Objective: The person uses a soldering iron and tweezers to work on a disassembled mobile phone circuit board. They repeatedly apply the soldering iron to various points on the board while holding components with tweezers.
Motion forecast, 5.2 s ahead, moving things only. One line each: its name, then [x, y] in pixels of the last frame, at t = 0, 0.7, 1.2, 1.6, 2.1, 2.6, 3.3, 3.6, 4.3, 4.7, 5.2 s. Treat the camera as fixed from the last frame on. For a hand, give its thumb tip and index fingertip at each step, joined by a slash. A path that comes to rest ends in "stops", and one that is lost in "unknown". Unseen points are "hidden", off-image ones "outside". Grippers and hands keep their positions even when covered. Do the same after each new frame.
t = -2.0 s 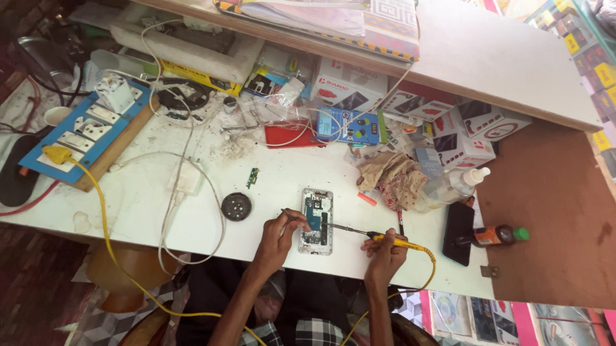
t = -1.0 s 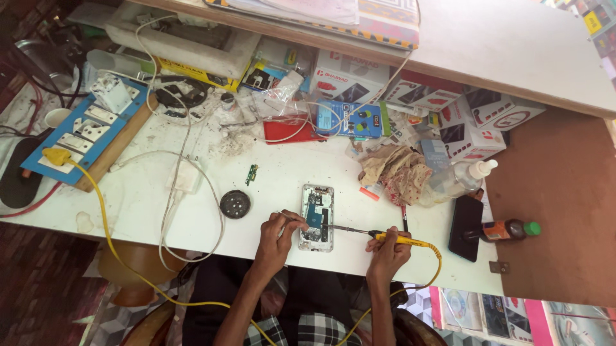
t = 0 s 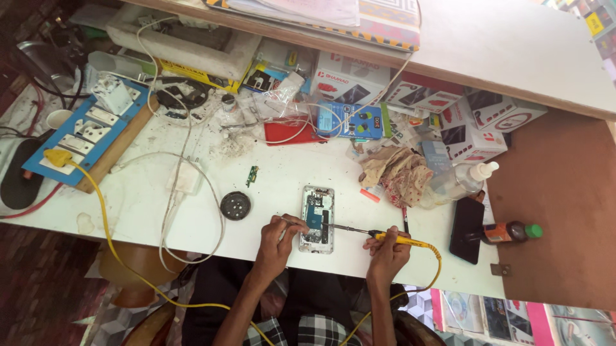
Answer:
yellow soldering iron: [381, 235] [381, 235] [381, 235] [380, 235] [381, 235] [380, 234] [378, 237] [378, 240] [360, 285] [346, 299] [356, 290]
right hand: [395, 227]/[387, 235] [393, 228]/[387, 233] [395, 227]/[387, 233] [393, 227]/[386, 232] [396, 226]/[388, 233] [395, 226]/[387, 232] [393, 230]/[387, 235] [392, 233]/[387, 238] [359, 285]/[369, 282] [342, 298]/[341, 294] [368, 286]/[363, 298]

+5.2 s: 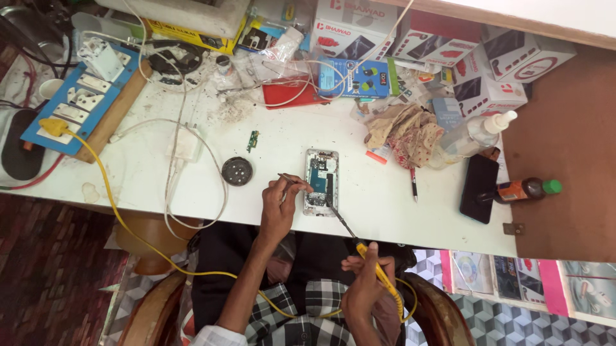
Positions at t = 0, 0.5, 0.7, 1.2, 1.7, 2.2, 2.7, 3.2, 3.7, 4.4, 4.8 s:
yellow soldering iron: [364, 251] [365, 245] [377, 236] [402, 197] [393, 199] [391, 202] [395, 199] [396, 205] [395, 198] [392, 199] [398, 204]
right hand: [376, 247]/[371, 259] [376, 240]/[371, 252] [388, 234]/[384, 241] [425, 194]/[407, 195] [413, 193]/[397, 196] [413, 197]/[398, 201] [421, 197]/[401, 198] [419, 198]/[403, 202] [416, 194]/[400, 196] [414, 194]/[398, 195] [420, 199]/[404, 202]

